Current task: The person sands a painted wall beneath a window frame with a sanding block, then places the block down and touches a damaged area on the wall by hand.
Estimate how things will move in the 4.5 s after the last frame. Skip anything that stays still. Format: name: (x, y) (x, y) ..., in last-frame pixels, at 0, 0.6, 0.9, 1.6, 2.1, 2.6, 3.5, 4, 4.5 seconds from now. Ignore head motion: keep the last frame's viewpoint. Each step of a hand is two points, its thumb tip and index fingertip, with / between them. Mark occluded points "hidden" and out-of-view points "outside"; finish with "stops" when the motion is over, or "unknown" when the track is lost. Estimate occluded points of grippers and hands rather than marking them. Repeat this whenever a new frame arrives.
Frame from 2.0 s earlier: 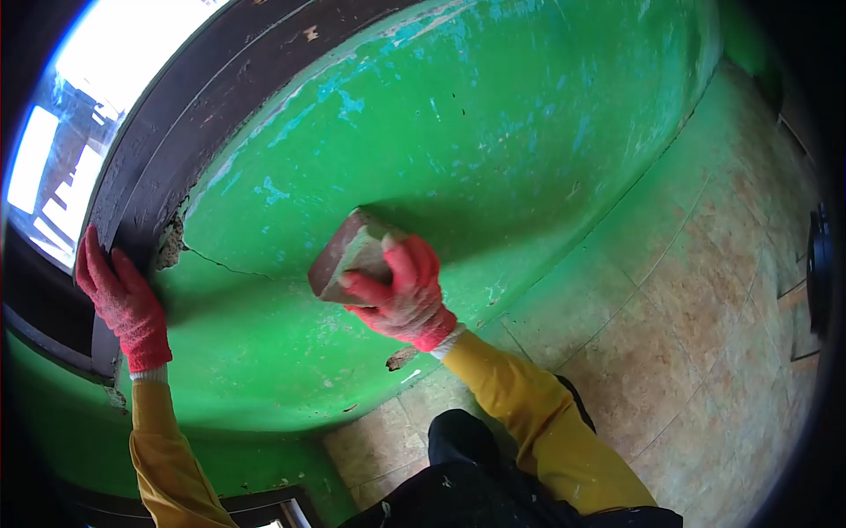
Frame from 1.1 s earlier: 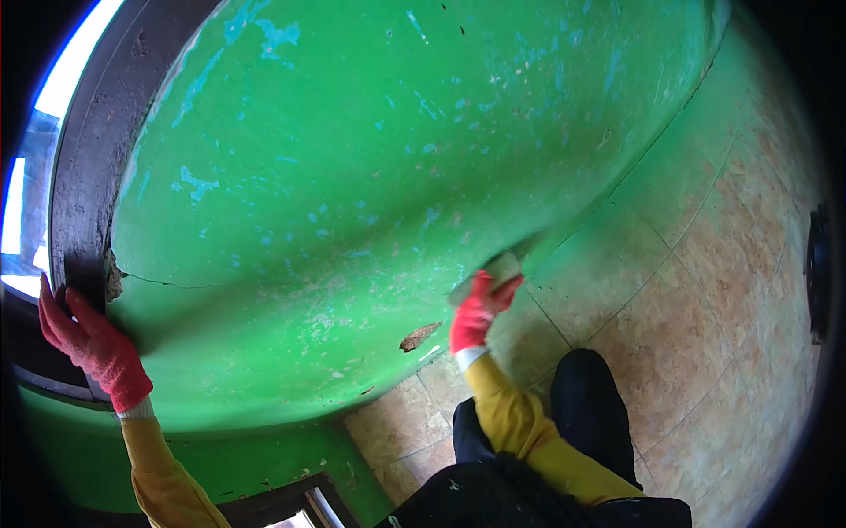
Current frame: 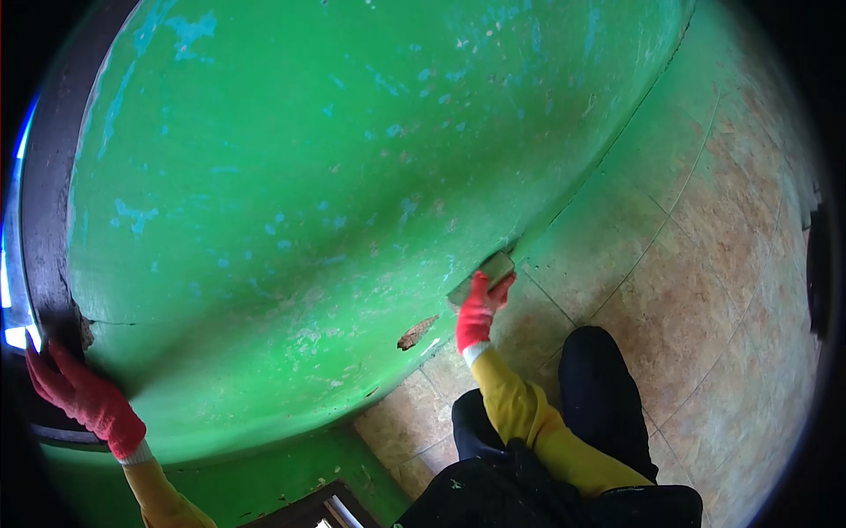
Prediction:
beige sanding block: (484, 279) (536, 154) (567, 123) (603, 76) outside (71, 290) (114, 397) (93, 436) (96, 435)
right hand: (475, 271)/(512, 273) (498, 175)/(562, 152) (540, 138)/(593, 116) (591, 62)/(623, 67) unknown

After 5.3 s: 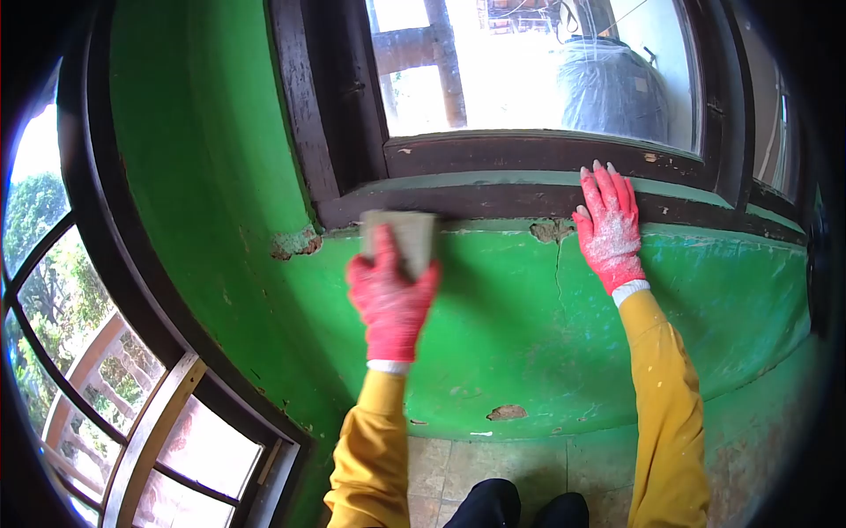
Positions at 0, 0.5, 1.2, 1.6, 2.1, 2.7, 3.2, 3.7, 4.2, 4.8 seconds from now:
beige sanding block: (398, 246) (448, 233) (384, 233) (427, 250) (417, 242) (327, 246) (312, 252) (304, 257) (309, 245) (335, 244)
left hand: (440, 266)/(395, 223) (475, 261)/(436, 212) (432, 257)/(378, 221) (453, 278)/(412, 232) (438, 270)/(393, 223) (369, 258)/(315, 232) (355, 260)/(297, 244) (351, 259)/(296, 246) (350, 249)/(294, 237) (374, 255)/(316, 239)

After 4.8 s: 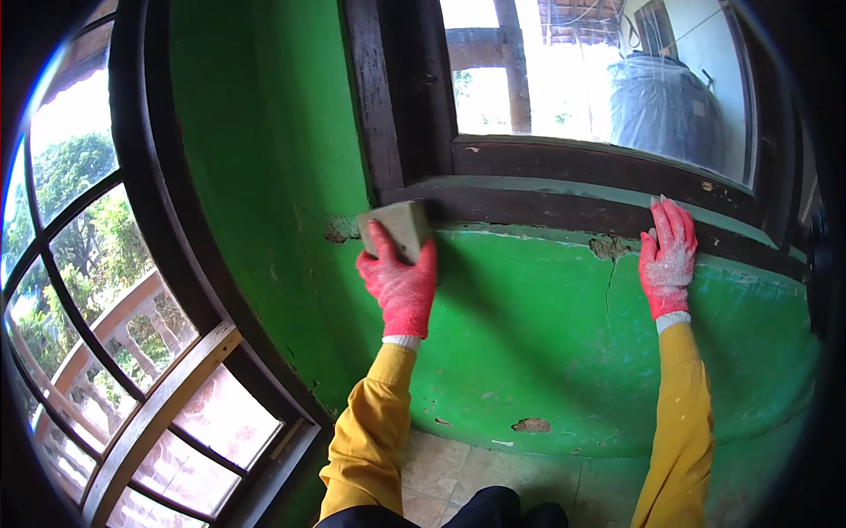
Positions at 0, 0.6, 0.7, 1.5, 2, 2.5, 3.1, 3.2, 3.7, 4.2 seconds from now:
beige sanding block: (394, 234) (477, 238) (472, 236) (467, 232) (515, 237) (554, 242) (613, 257) (564, 253) (552, 247) (624, 261)
left hand: (432, 249)/(375, 226) (488, 263)/(445, 212) (487, 267)/(447, 212) (491, 257)/(445, 207) (531, 266)/(489, 211) (569, 273)/(540, 217) (615, 293)/(604, 233) (576, 286)/(554, 228) (571, 280)/(541, 221) (623, 295)/(618, 238)
right hand: (649, 235)/(655, 200) (646, 236)/(654, 200) (646, 237)/(653, 201) (645, 235)/(656, 201) (645, 235)/(657, 200) (646, 235)/(661, 197) (655, 234)/(674, 196) (655, 233)/(674, 195) (673, 231)/(692, 198) (691, 240)/(707, 209)

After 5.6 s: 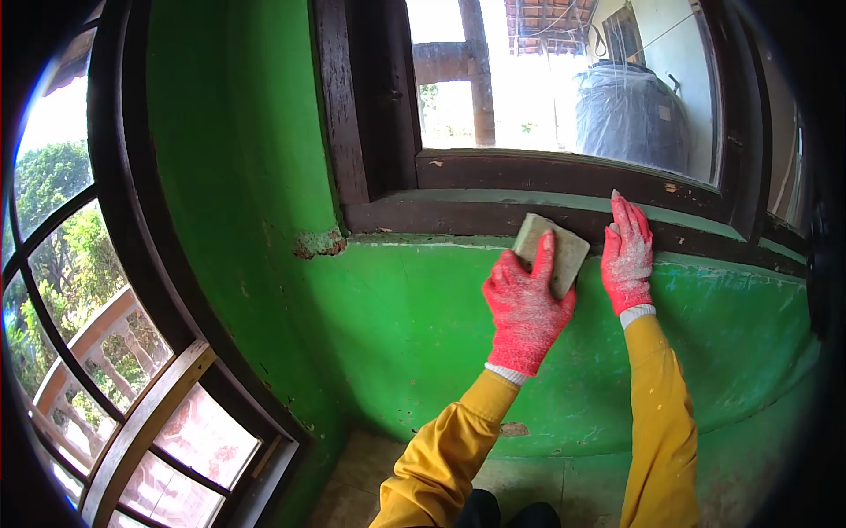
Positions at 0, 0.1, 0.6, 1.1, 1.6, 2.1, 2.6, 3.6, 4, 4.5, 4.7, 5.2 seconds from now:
beige sanding block: (549, 255) (539, 257) (507, 247) (517, 247) (456, 243) (458, 242) (454, 241) (513, 239) (518, 234) (512, 234) (447, 234) (524, 235)
left hand: (558, 288)/(534, 231) (547, 292)/(524, 235) (520, 281)/(490, 225) (529, 282)/(505, 225) (490, 272)/(456, 220) (494, 272)/(459, 218) (484, 266)/(447, 215) (527, 270)/(500, 212) (525, 265)/(500, 207) (523, 265)/(496, 207) (481, 259)/(441, 211) (530, 265)/(504, 207)

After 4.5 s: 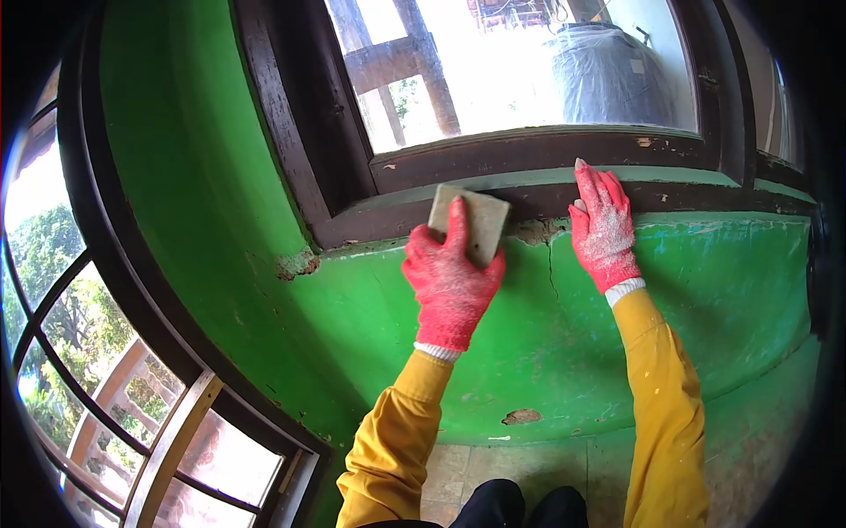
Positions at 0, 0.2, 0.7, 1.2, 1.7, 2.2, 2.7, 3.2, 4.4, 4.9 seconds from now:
beige sanding block: (467, 226) (403, 237) (480, 224) (462, 223) (416, 235) (412, 231) (449, 224) (487, 223) (337, 266) (327, 267)
left hand: (486, 255)/(443, 202) (443, 256)/(392, 216) (494, 254)/(452, 199) (481, 253)/(439, 201) (457, 255)/(409, 210) (454, 252)/(407, 207) (474, 253)/(433, 201) (497, 256)/(458, 201) (376, 274)/(323, 248) (362, 276)/(308, 252)

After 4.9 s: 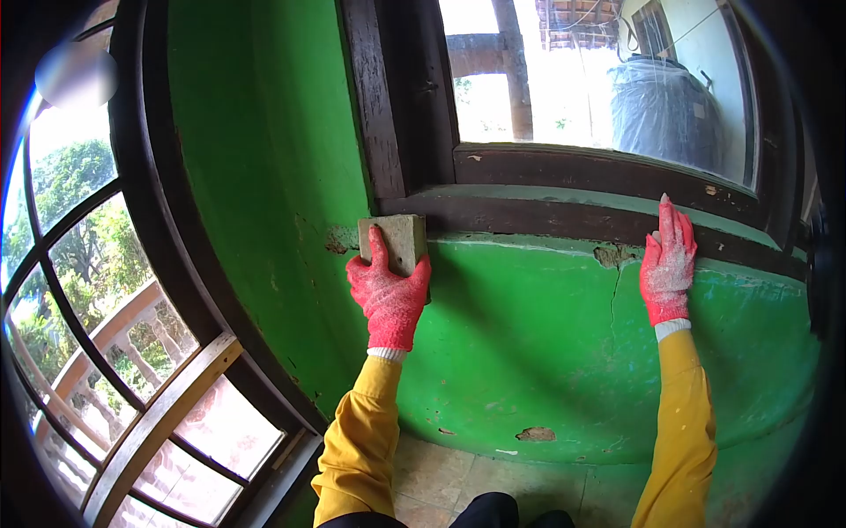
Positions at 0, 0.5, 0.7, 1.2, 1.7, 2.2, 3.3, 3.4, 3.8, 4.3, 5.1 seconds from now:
beige sanding block: (391, 247) (387, 259) (490, 329) (547, 333) (478, 340) (477, 361) (441, 369) (439, 378) (408, 292) (394, 258) (408, 292)
left hand: (427, 264)/(374, 228) (427, 277)/(373, 253) (499, 349)/(470, 320) (542, 358)/(534, 321) (500, 357)/(460, 333) (503, 369)/(458, 354) (464, 373)/(420, 358) (462, 382)/(418, 367) (438, 305)/(384, 285) (429, 277)/(371, 252) (440, 307)/(390, 282)

